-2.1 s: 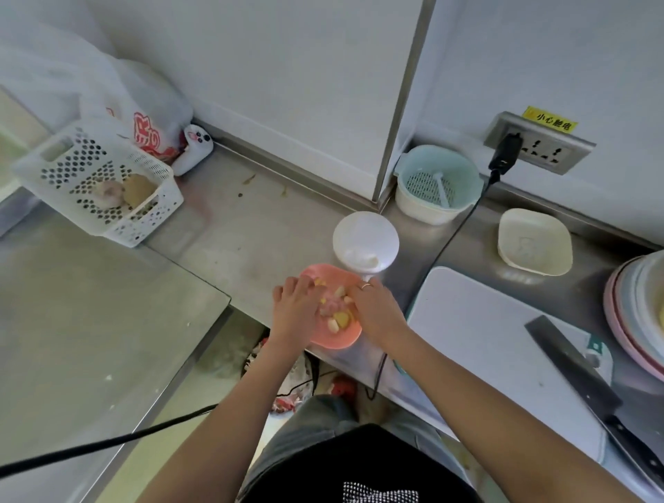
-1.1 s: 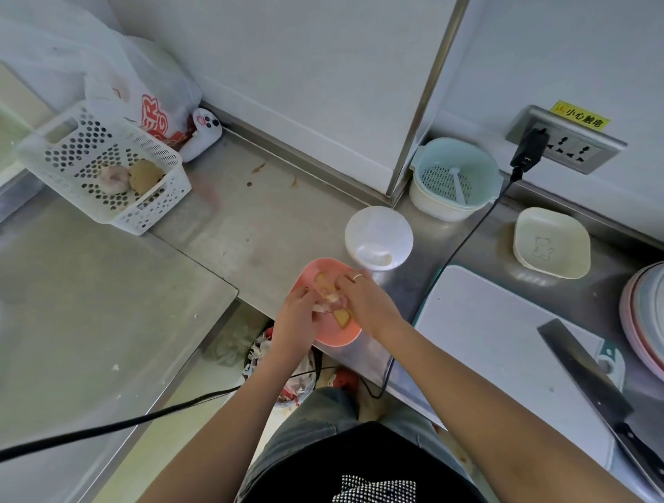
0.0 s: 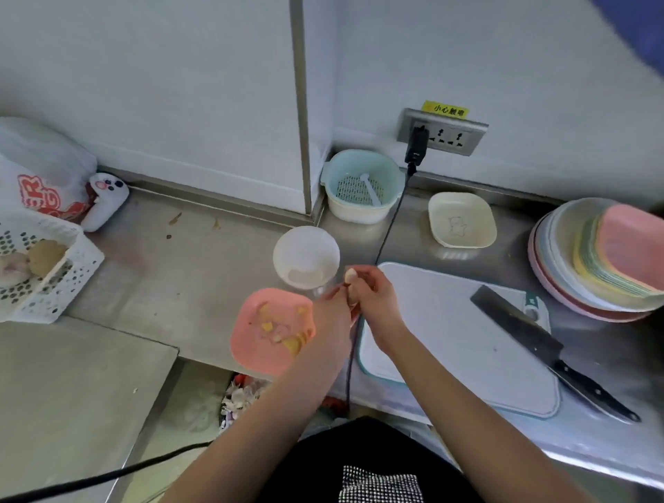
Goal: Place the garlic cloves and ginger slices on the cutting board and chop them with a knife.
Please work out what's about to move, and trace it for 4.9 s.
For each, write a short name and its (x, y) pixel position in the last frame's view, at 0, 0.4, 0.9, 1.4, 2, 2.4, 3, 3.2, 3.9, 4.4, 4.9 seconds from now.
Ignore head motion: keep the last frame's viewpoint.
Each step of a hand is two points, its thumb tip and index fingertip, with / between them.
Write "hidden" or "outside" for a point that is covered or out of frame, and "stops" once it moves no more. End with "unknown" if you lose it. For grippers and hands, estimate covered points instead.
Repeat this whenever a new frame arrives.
peeled garlic cloves: (351, 278) (449, 301) hidden hidden (450, 311) stops
large ginger slice: (293, 344) (293, 344) (293, 344) (293, 344) (293, 344) (293, 344) (288, 341) (315, 311) (466, 338) stops
small ginger slice: (268, 327) (268, 327) (268, 327) (268, 327) (268, 327) (268, 327) (265, 325) (283, 316) (450, 336) (472, 340) (472, 340)
left hand: (354, 286)/(356, 286) (439, 282)/(452, 301) (434, 287)/(445, 294) (402, 298)/(405, 299) (265, 338)/(263, 342) (256, 342)/(257, 332) (261, 322)/(261, 304) (282, 319)/(283, 302) (436, 334)/(443, 325) (445, 356)/(467, 310) (432, 336)/(434, 321)
right hand: (350, 275)/(346, 273) (451, 309)/(446, 301) (457, 310)/(450, 301) (441, 319)/(455, 292) (302, 332)/(292, 321) (295, 330)/(287, 317) (282, 339)/(281, 320) (308, 313)/(313, 294) (466, 347)/(473, 334) (537, 363)/(560, 345) (561, 372)/(557, 343)

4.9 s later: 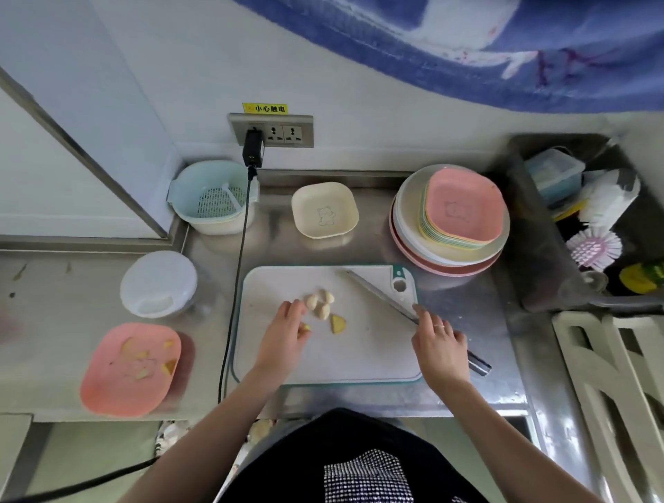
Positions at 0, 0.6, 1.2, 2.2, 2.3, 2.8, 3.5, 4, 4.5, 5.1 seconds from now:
peeled garlic cloves: (321, 303) (331, 296) (339, 298) (339, 302) (339, 302) (346, 303) (346, 303) (339, 299) stops
black-handled kitchen knife: (405, 310) (399, 307) (367, 302) (358, 305) (358, 309) (367, 306) (365, 305) (357, 299) (344, 304) (344, 300)
left hand: (305, 331)/(302, 316) (341, 304)/(331, 295) (337, 304)/(337, 301) (330, 308)/(330, 304) (328, 311)/(328, 307) (340, 307)/(337, 302) (323, 317)/(325, 316) (327, 301)/(329, 299) stops
right hand: (423, 335)/(419, 308) (410, 319)/(407, 322) (377, 312)/(383, 318) (372, 321)/(373, 321) (374, 327)/(372, 323) (379, 320)/(384, 325) (375, 318)/(381, 325) (367, 310)/(371, 317) (359, 321)/(355, 310) (354, 312)/(354, 301)

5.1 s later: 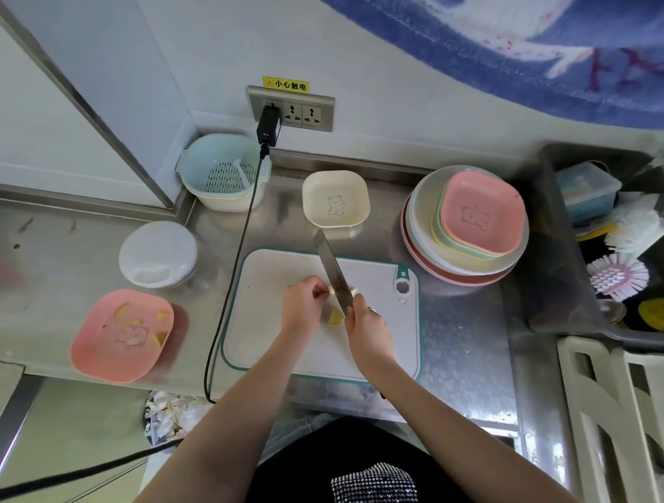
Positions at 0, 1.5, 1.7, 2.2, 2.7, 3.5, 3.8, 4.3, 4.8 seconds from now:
large ginger slice: (335, 317) (335, 317) (335, 317) (335, 317) (335, 317) (335, 317) (342, 317) (344, 329) (344, 329)
black-handled kitchen knife: (343, 295) (319, 301) (315, 304) (323, 298) (311, 308) (359, 304) (366, 315) (358, 326) (358, 327)
left hand: (325, 293)/(326, 292) (291, 307)/(297, 307) (292, 305)/(298, 305) (296, 307)/(299, 308) (294, 308)/(298, 310) (323, 334)/(324, 318) (342, 324)/(340, 306) (341, 328)/(339, 319) (342, 332)/(334, 329)
right hand: (351, 308)/(353, 297) (326, 314)/(329, 316) (327, 318)/(328, 316) (330, 309)/(333, 314) (323, 320)/(324, 320) (367, 315)/(371, 326) (375, 328)/(381, 340) (367, 346)/(369, 352) (365, 347)/(368, 352)

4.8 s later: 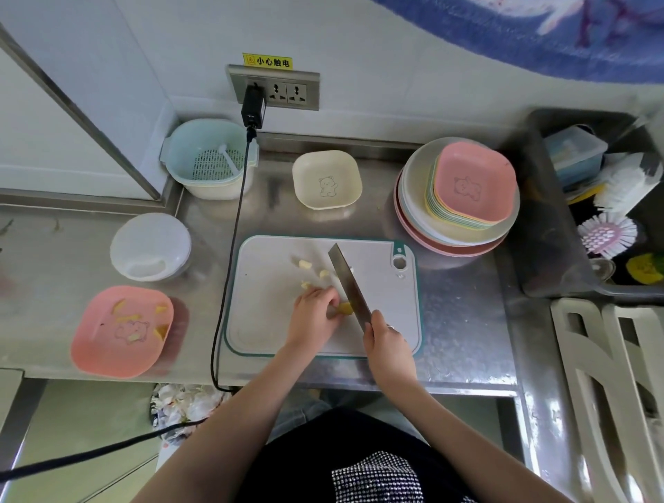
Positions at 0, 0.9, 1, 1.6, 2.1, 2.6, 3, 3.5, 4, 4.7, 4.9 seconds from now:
black-handled kitchen knife: (359, 305) (353, 305) (351, 304) (353, 306) (361, 303) (349, 298) (332, 303) (340, 302) (395, 282) (383, 288) (385, 292)
clear blender bowl with blades: (162, 265) (162, 265) (162, 265) (162, 265) (162, 265) (162, 265) (162, 265) (162, 265) (162, 265) (186, 264) (194, 264)
left hand: (343, 311)/(335, 308) (334, 315)/(330, 313) (334, 314)/(330, 314) (335, 310)/(333, 310) (324, 307)/(322, 299) (320, 302)/(321, 289) (313, 305)/(315, 305) (315, 301)/(310, 298) (290, 297)/(291, 284) (213, 259)/(163, 216) (206, 260)/(163, 212)
right hand: (368, 323)/(370, 328) (363, 325)/(366, 326) (362, 326)/(363, 327) (361, 321)/(365, 326) (368, 321)/(371, 327) (358, 314)/(363, 321) (346, 322)/(348, 313) (348, 316)/(351, 322) (400, 305)/(401, 302) (353, 295)/(363, 281) (323, 296)/(331, 278)

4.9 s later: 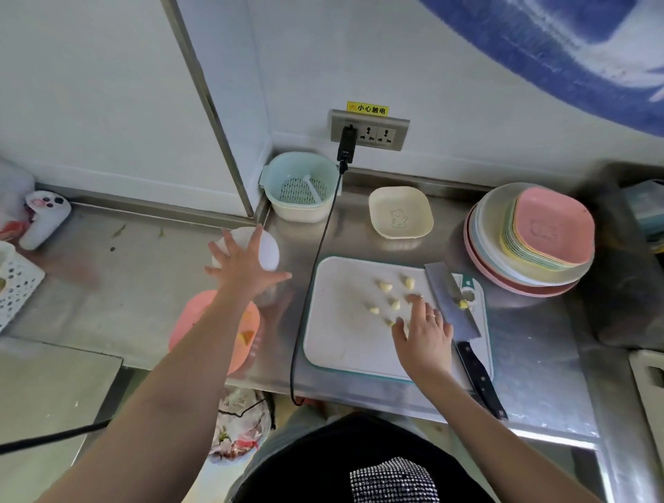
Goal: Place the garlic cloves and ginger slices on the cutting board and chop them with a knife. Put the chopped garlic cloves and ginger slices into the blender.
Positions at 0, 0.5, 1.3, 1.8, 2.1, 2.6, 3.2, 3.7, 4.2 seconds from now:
round white blender lid: (247, 254) (292, 256) (388, 294) (428, 283) (512, 293) (541, 338) (528, 335) stops
clear blender bowl with blades: (285, 276) (303, 277) (367, 299) (384, 285) (401, 285) (425, 297) (515, 302) outside outside
left hand: (291, 275)/(259, 228) (323, 287)/(288, 230) (373, 255)/(381, 272) (369, 250)/(396, 273) (372, 248)/(409, 266) (405, 258)/(441, 284) (507, 253)/(510, 284) outside outside
right hand: (402, 319)/(408, 303) (303, 250)/(313, 235) (368, 257)/(383, 279) (409, 288)/(430, 235) (507, 278)/(535, 254) (519, 351)/(568, 349) (521, 293)/(535, 264) outside outside

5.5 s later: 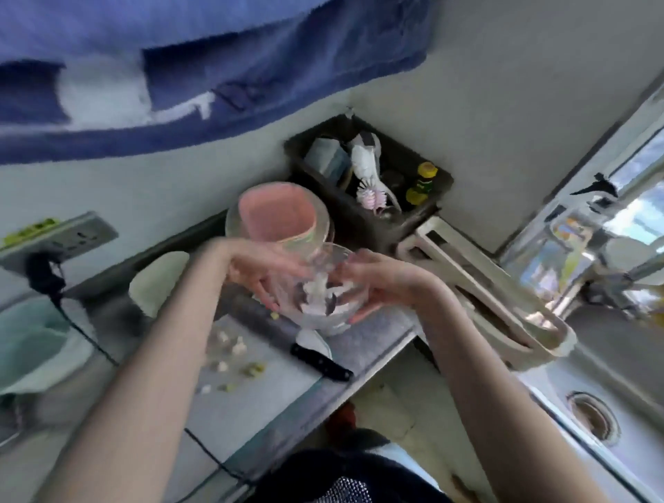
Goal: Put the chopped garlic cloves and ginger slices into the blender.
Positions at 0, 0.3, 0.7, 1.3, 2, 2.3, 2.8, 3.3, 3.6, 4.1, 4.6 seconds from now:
black-handled kitchen knife: (280, 332) (280, 332) (280, 332) (280, 332) (277, 332) (273, 340) (181, 388) (269, 353) (271, 371) (244, 334) (245, 333)
clear blender bowl with blades: (319, 288) (189, 375) (164, 451) (144, 436) (136, 450) (132, 460) stops
left hand: (322, 279)/(317, 278) (185, 374)/(187, 376) (154, 425)/(157, 431) (139, 418)/(146, 425) (141, 403)/(124, 403) (182, 369)/(180, 354) (153, 379)/(151, 371) (162, 424)/(165, 416) (222, 396)/(228, 364) (245, 427)/(235, 403) (226, 420)/(188, 417)
right hand: (330, 274)/(329, 274) (225, 337)/(231, 335) (231, 455)/(220, 452) outside (300, 363)/(313, 338) (295, 377)/(296, 358) (231, 417)/(221, 396) (285, 368)/(289, 372) (285, 388)/(288, 399) (260, 342)/(273, 336) (265, 332)/(266, 318)

